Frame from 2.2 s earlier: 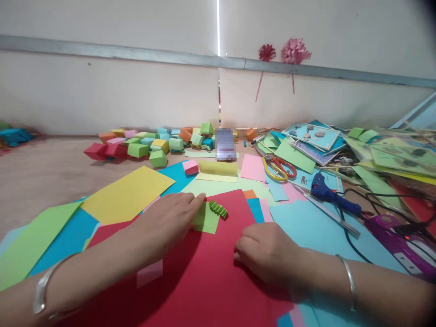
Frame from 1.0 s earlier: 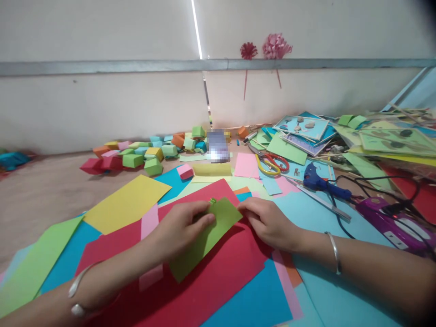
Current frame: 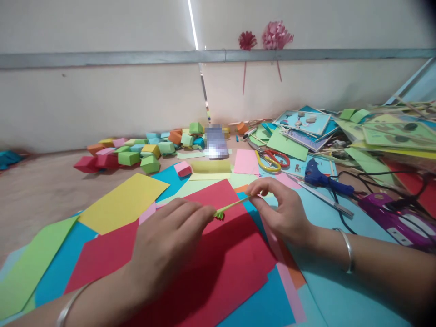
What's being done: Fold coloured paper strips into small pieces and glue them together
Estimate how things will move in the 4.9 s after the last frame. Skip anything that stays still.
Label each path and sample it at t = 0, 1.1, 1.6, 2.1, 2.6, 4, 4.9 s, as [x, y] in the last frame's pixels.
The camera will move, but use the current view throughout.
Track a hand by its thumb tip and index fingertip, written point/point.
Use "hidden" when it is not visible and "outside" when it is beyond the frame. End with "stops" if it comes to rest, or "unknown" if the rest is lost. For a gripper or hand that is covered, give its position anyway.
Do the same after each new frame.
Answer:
light green paper strip: [219, 211] [227, 239] [227, 233] [228, 230] [227, 240] stops
left hand: [200, 217]/[211, 215] [207, 247]/[210, 255] [209, 233]/[209, 243] unknown
right hand: [255, 197]/[251, 201] [246, 226]/[248, 232] [250, 220]/[252, 227] [253, 219]/[253, 227] [248, 224]/[254, 229] [249, 219]/[252, 226] [250, 222]/[254, 229]

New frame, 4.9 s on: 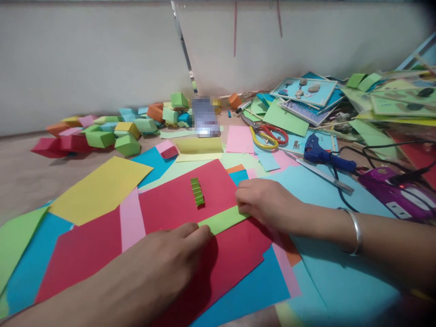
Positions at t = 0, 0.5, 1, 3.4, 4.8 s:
light green paper strip: [218, 223] [222, 220] [229, 215] [214, 225] [216, 243]
right hand: [245, 204]/[249, 211] [244, 205]/[249, 210] [248, 202]/[250, 210] [250, 200]/[250, 205] [243, 234]/[251, 239]

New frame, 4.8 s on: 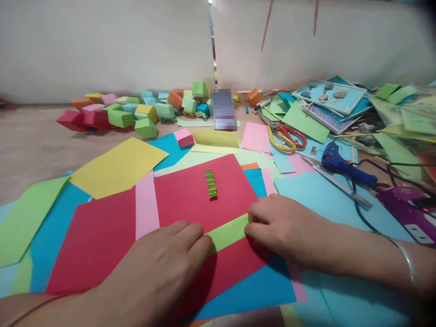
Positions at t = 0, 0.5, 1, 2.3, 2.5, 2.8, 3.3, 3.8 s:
light green paper strip: [225, 236] [229, 222] [215, 209] [230, 222] [227, 213] [227, 210] [226, 208] [224, 207]
right hand: [253, 232]/[260, 238] [253, 224]/[251, 229] [233, 264]/[251, 269] [248, 214]/[241, 217] [250, 209]/[242, 214] [248, 213]/[245, 216] [250, 206]/[254, 218] [244, 208]/[253, 211]

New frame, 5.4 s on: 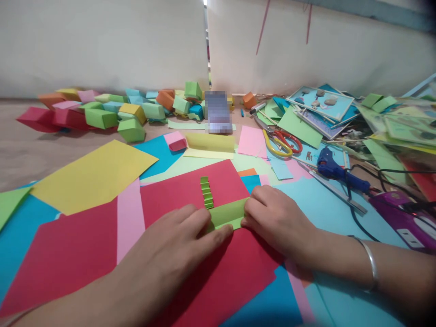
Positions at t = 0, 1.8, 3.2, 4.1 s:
light green paper strip: [222, 216] [218, 219] [218, 241] [226, 231]
left hand: [206, 233]/[228, 236] [193, 264]/[202, 265] [208, 227]/[215, 226] [204, 244]/[199, 260]
right hand: [245, 209]/[252, 218] [256, 240]/[262, 256] [250, 225]/[249, 233] [239, 229]/[256, 225]

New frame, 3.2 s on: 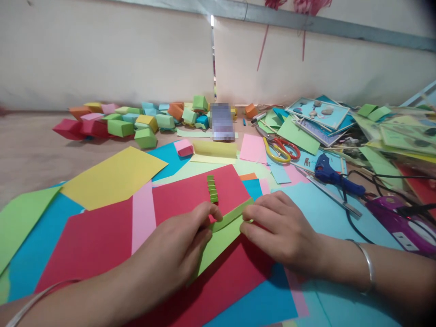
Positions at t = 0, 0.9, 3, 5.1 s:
light green paper strip: [220, 236] [228, 229] [225, 229] [219, 236]
left hand: [212, 223]/[218, 224] [208, 240]/[203, 256] [199, 247]/[230, 241] unknown
right hand: [249, 221]/[248, 231] [240, 228]/[256, 225] [258, 243]/[264, 257] [256, 249]/[261, 257]

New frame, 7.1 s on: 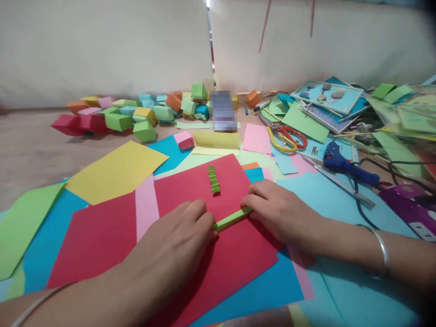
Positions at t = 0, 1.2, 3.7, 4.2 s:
light green paper strip: [226, 222] [235, 245] [247, 214] [240, 208]
left hand: [204, 227]/[203, 241] [220, 247]/[224, 258] [236, 224]/[233, 238] [229, 215]/[231, 234]
right hand: [248, 204]/[249, 211] [248, 241]/[252, 250] unknown

